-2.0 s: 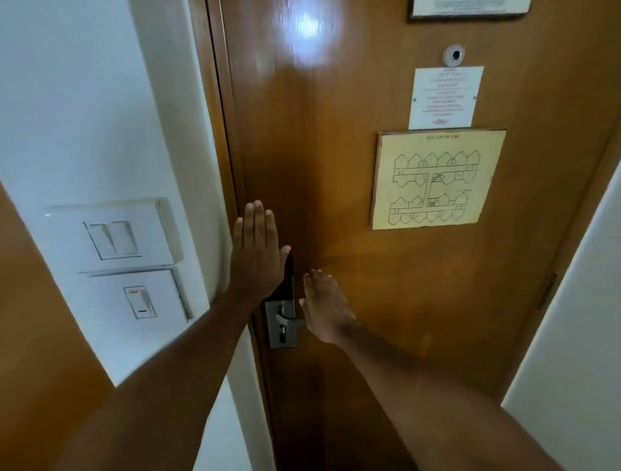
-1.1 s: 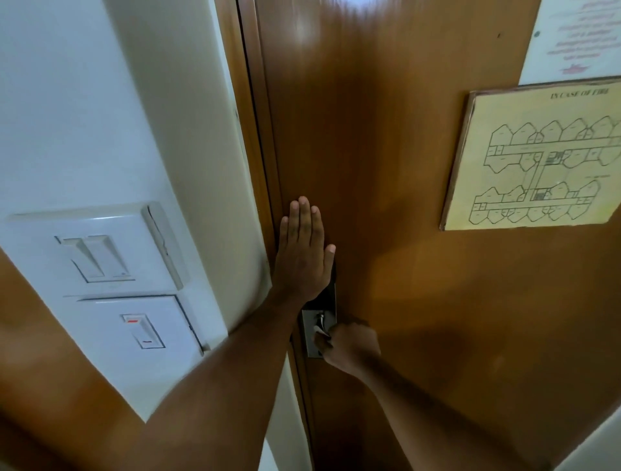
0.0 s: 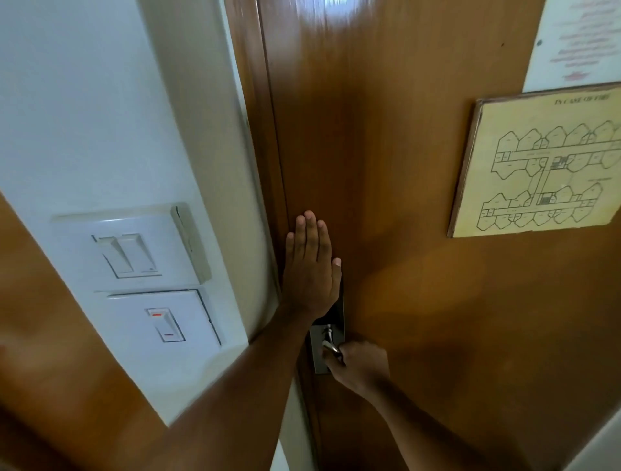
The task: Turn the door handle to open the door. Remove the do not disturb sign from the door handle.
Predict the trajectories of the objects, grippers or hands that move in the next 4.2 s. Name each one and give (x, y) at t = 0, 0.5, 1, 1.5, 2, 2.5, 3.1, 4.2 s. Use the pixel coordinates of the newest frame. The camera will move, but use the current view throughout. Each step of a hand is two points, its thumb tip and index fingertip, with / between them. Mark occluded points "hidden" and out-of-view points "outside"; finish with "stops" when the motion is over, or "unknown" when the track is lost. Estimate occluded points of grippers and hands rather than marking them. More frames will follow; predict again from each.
brown wooden door: (464, 251) (485, 265) (512, 299) (595, 394) outside outside outside outside
silver lever door handle: (340, 353) (348, 392) (375, 470) outside outside hidden hidden hidden
left hand: (337, 255)/(317, 220) (344, 284)/(323, 245) (358, 363)/(335, 311) outside outside outside outside outside
right hand: (321, 350)/(347, 370) (326, 386)/(366, 410) (348, 456)/outside outside outside outside outside outside

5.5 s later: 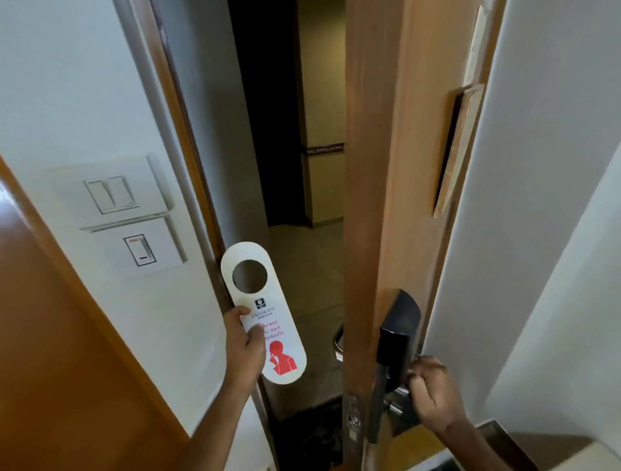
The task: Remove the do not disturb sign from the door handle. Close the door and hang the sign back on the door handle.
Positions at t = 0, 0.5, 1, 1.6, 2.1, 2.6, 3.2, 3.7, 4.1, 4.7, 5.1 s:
brown wooden door: (408, 233) (376, 222) (352, 219) (339, 204) (327, 203) (321, 198) (319, 197) (319, 196) (320, 196) (322, 200) (322, 200)
silver lever door handle: (409, 385) (344, 354) (312, 327) (277, 292) (272, 283) (270, 274) (266, 272) (265, 270) (264, 269) (282, 258) (282, 258)
white do not disturb sign: (264, 313) (225, 300) (239, 319) (230, 284) (251, 280) (262, 269) (248, 263) (246, 261) (247, 260) (271, 245) (341, 238)
left hand: (267, 326)/(250, 309) (214, 312)/(207, 293) (222, 337)/(211, 319) (224, 312)/(215, 292) (238, 311)/(232, 298) (250, 298)/(246, 288) (238, 290)/(228, 280) (236, 287)/(226, 275) (237, 287)/(227, 274) (254, 271)/(252, 256) (315, 261)/(308, 249)
right hand: (408, 370)/(413, 393) (339, 351)/(357, 363) (295, 327)/(308, 344) (270, 290)/(281, 308) (266, 285)/(263, 293) (263, 278)/(259, 282) (260, 274)/(258, 279) (258, 271)/(260, 279) (261, 276)/(259, 275) (292, 275)/(286, 289) (349, 287)/(345, 287)

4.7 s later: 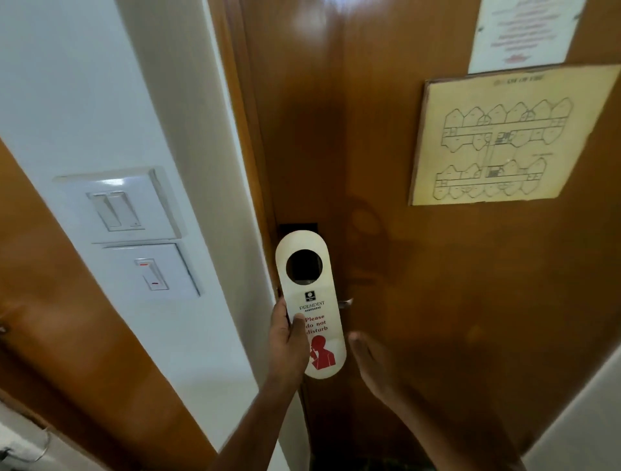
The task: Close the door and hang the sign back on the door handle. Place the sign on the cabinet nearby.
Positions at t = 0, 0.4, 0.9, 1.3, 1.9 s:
white do not disturb sign: (311, 304) (399, 322) outside outside outside
left hand: (301, 313)/(301, 296) (385, 322)/(380, 302) (548, 425)/(535, 371) outside outside
right hand: (347, 333)/(339, 344) (429, 377)/(423, 370) outside unknown

